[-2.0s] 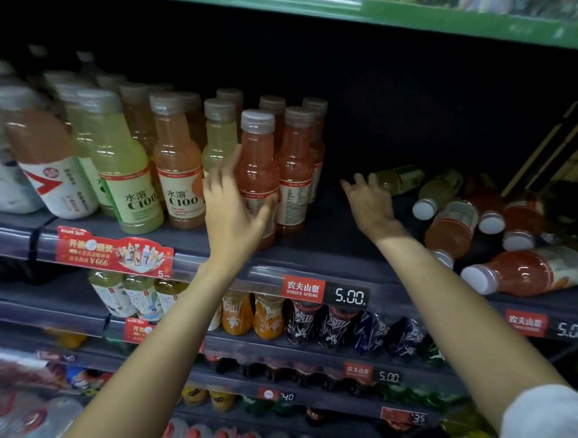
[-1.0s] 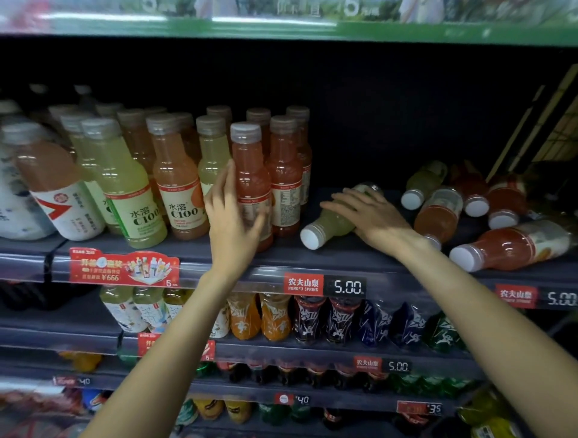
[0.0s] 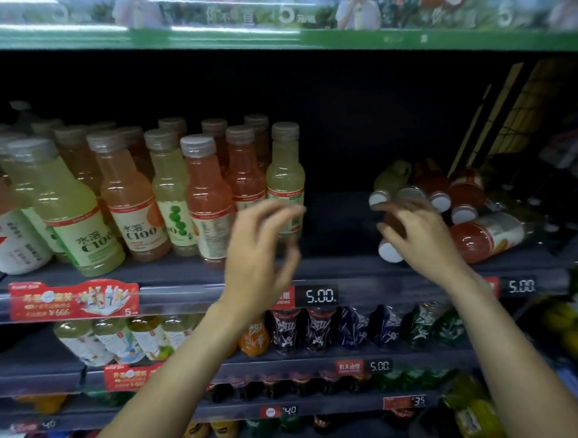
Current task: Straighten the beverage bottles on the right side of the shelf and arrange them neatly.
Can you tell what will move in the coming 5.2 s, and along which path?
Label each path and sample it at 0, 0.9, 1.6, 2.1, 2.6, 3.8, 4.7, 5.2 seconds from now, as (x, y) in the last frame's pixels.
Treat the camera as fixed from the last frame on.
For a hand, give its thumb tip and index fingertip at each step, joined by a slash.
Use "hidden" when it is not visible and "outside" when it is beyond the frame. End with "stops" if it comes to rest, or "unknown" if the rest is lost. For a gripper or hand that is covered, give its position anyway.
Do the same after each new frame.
pale orange-pink drink bottle: (399, 221) (385, 203) (296, 205) (260, 204) stops
red-pink drink bottle: (479, 238) (479, 238) (479, 238) (479, 238) (469, 243) (342, 180) (370, 147) (370, 147)
left hand: (293, 231)/(295, 200) (375, 195)/(362, 175) (294, 237)/(280, 185) (274, 233)/(240, 191) (438, 272)/(409, 226) (276, 205)/(247, 177) (295, 228)/(275, 196) (365, 228)/(346, 183)
right hand: (380, 223)/(375, 207) (400, 240)/(416, 206) (288, 232)/(305, 195) (299, 236)/(303, 201) (500, 266)/(476, 222) (322, 209)/(335, 178) (389, 211)/(367, 189) (401, 200)/(401, 172)

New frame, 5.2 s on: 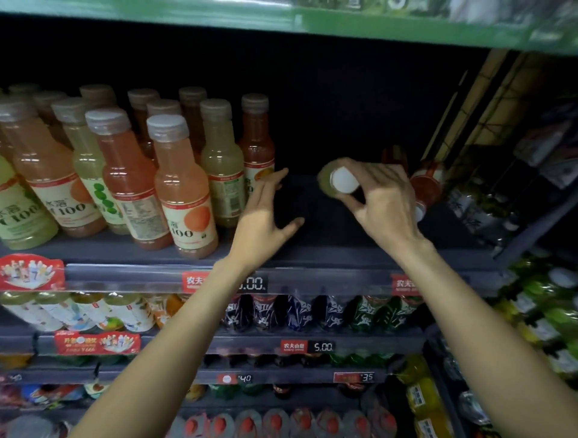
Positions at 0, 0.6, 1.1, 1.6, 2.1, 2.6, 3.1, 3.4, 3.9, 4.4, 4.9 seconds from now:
green drink bottle: (336, 179) (286, 183) (269, 170) (264, 168) stops
red-pink drink bottle: (395, 158) (395, 158) (395, 158) (395, 158) (401, 166) (398, 182) (361, 188) (327, 188) (297, 159) (298, 148) (298, 148)
red-pink drink bottle: (426, 185) (426, 185) (426, 185) (426, 185) (438, 186) (446, 183) (432, 190) (432, 190) (432, 190) (381, 176) (423, 193)
left hand: (301, 218)/(285, 171) (297, 202)/(267, 161) (277, 208)/(247, 169) (310, 210)/(307, 190) (380, 198)/(401, 180) (381, 221)/(385, 197) (349, 142)/(350, 133) (318, 215)/(309, 165) (265, 208)/(260, 171) (328, 212)/(337, 190) (380, 228)/(386, 169)
right hand: (339, 192)/(341, 162) (291, 232)/(305, 173) (270, 210)/(289, 168) (359, 201)/(351, 189) (418, 224)/(417, 211) (408, 227)/(413, 194) (339, 208)/(373, 163) (322, 208)/(339, 164) (296, 176)/(315, 148) (356, 211)/(360, 193) (398, 199)/(409, 183)

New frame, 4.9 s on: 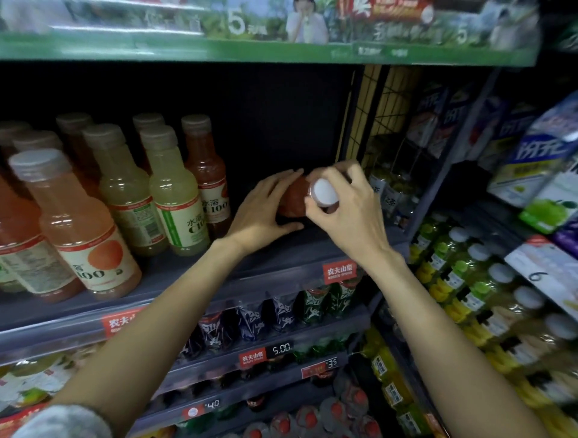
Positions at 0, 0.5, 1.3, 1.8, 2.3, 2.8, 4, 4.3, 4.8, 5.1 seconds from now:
green drink bottle: (129, 194) (129, 194) (129, 194) (129, 194) (129, 194) (129, 194) (129, 194) (129, 194) (129, 194) (122, 182)
green drink bottle: (175, 192) (175, 192) (175, 192) (175, 192) (175, 192) (175, 192) (175, 192) (175, 192) (172, 189) (193, 193)
red-pink drink bottle: (206, 174) (206, 174) (206, 174) (206, 174) (208, 158) (219, 175) (323, 172) stops
red-pink drink bottle: (303, 195) (256, 196) (220, 196) (242, 186) (277, 183) (280, 181) (354, 164) stops
left hand: (304, 225)/(297, 170) (271, 209)/(238, 169) (197, 220)/(188, 193) (245, 201)/(209, 161) (255, 176)/(227, 147) (255, 224)/(217, 192) (333, 197)/(315, 159) (304, 200)/(291, 163) (174, 229)/(129, 193) (179, 219)/(112, 187)
right hand: (307, 197)/(315, 181) (277, 221)/(284, 171) (217, 236)/(246, 191) (239, 218)/(274, 170) (265, 213)/(297, 168) (269, 211)/(299, 165) (349, 184)/(367, 162) (338, 205)/(346, 188) (161, 223)/(190, 171) (181, 220)/(212, 172)

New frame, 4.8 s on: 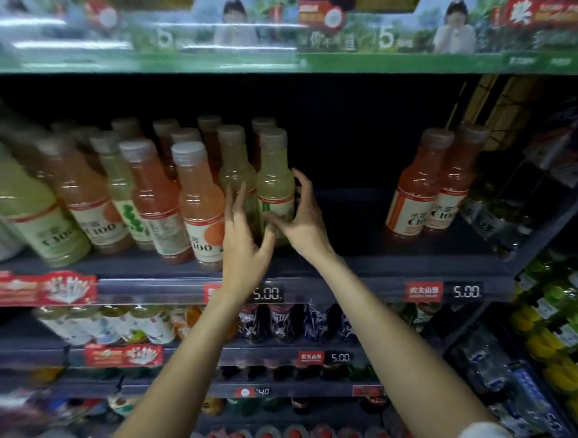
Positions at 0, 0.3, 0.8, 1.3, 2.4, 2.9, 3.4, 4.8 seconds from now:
green drink bottle: (237, 176) (237, 174) (253, 177) (303, 184) (311, 181) stops
red-pink drink bottle: (260, 135) (260, 135) (260, 135) (260, 135) (270, 162) (268, 197) (269, 199) (413, 211)
green drink bottle: (275, 185) (291, 191) (317, 188) (337, 171) (311, 136) stops
red-pink drink bottle: (158, 203) (158, 203) (158, 203) (158, 203) (158, 203) (158, 203) (156, 200) (354, 206)
left hand: (271, 221)/(241, 184) (275, 213)/(228, 178) (277, 205)/(232, 177) (314, 209)/(283, 166) (287, 189)/(253, 150) (276, 225)/(243, 177) (174, 215)/(131, 189) (370, 239)/(334, 185)
right hand: (260, 213)/(290, 171) (276, 213)/(308, 173) (303, 209)/(337, 170) (327, 191)/(359, 162) (316, 216)/(327, 190) (269, 225)/(290, 184) (250, 231)/(286, 179) (374, 239)/(436, 195)

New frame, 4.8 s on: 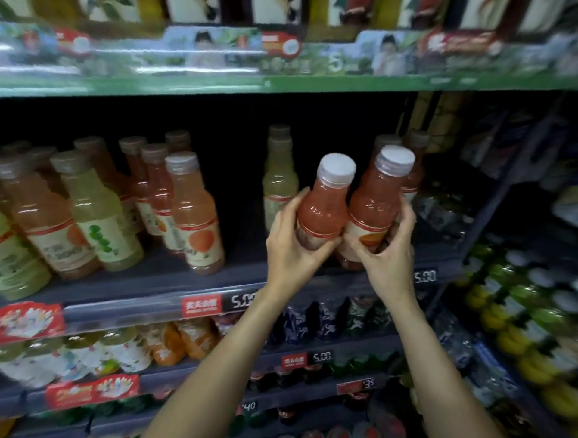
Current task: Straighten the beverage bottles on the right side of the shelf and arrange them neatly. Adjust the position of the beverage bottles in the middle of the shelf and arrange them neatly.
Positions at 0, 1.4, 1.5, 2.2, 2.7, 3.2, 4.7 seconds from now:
pale orange-pink drink bottle: (195, 215) (195, 215) (195, 215) (195, 215) (210, 211) (218, 181) (222, 190)
red-pink drink bottle: (375, 208) (436, 198) (434, 198) (441, 195) stops
red-pink drink bottle: (323, 208) (398, 191) (399, 192) (396, 185) stops
red-pink drink bottle: (163, 199) (163, 199) (163, 199) (163, 199) (163, 199) (163, 199) (270, 210)
red-pink drink bottle: (141, 185) (141, 185) (141, 185) (141, 185) (141, 185) (141, 185) (203, 210)
left hand: (340, 236)/(304, 190) (417, 203)/(373, 166) (411, 200)/(372, 168) (187, 271)/(192, 254) (148, 226)/(114, 187) (169, 223)/(145, 188) (240, 225)/(197, 183)
right hand: (344, 237)/(392, 192) (426, 197)/(473, 182) (423, 200)/(471, 184) (260, 261)/(255, 241) (181, 236)/(219, 191) (188, 213)/(204, 171) (251, 232)/(295, 192)

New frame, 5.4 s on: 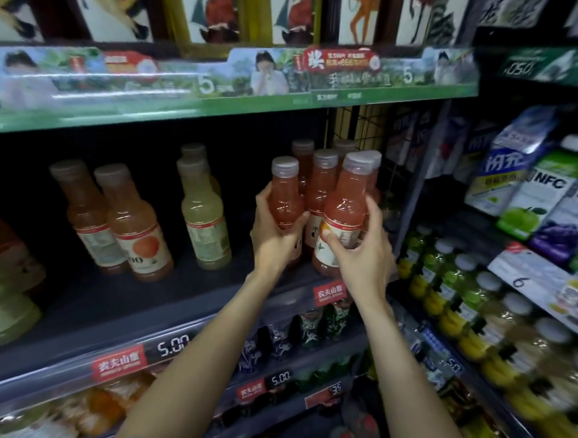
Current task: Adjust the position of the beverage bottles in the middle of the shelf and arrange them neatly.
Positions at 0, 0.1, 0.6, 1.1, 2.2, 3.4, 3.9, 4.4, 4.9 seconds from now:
red-pink drink bottle: (285, 210) (291, 208) (296, 205) (301, 207) stops
green drink bottle with lime label: outside outside outside outside outside (192, 248) (231, 224) (235, 219) (211, 219)
yellow-green drink bottle: outside outside outside outside outside (93, 249) (159, 223) (157, 210) (101, 229)
left hand: (308, 213)/(275, 185) (312, 212)/(281, 182) (323, 221)/(286, 178) (287, 231)/(277, 205) outside (125, 280)/(63, 234) (184, 243)/(133, 207) (171, 237)/(131, 207) (63, 287)/(61, 253)
right hand: (326, 230)/(368, 195) (322, 229)/(362, 193) (322, 229)/(361, 192) (307, 237)/(319, 215) (18, 289)/(25, 244) (172, 269)/(213, 225) (217, 243)/(252, 202) (235, 239)/(258, 211) (179, 287)/(190, 256)

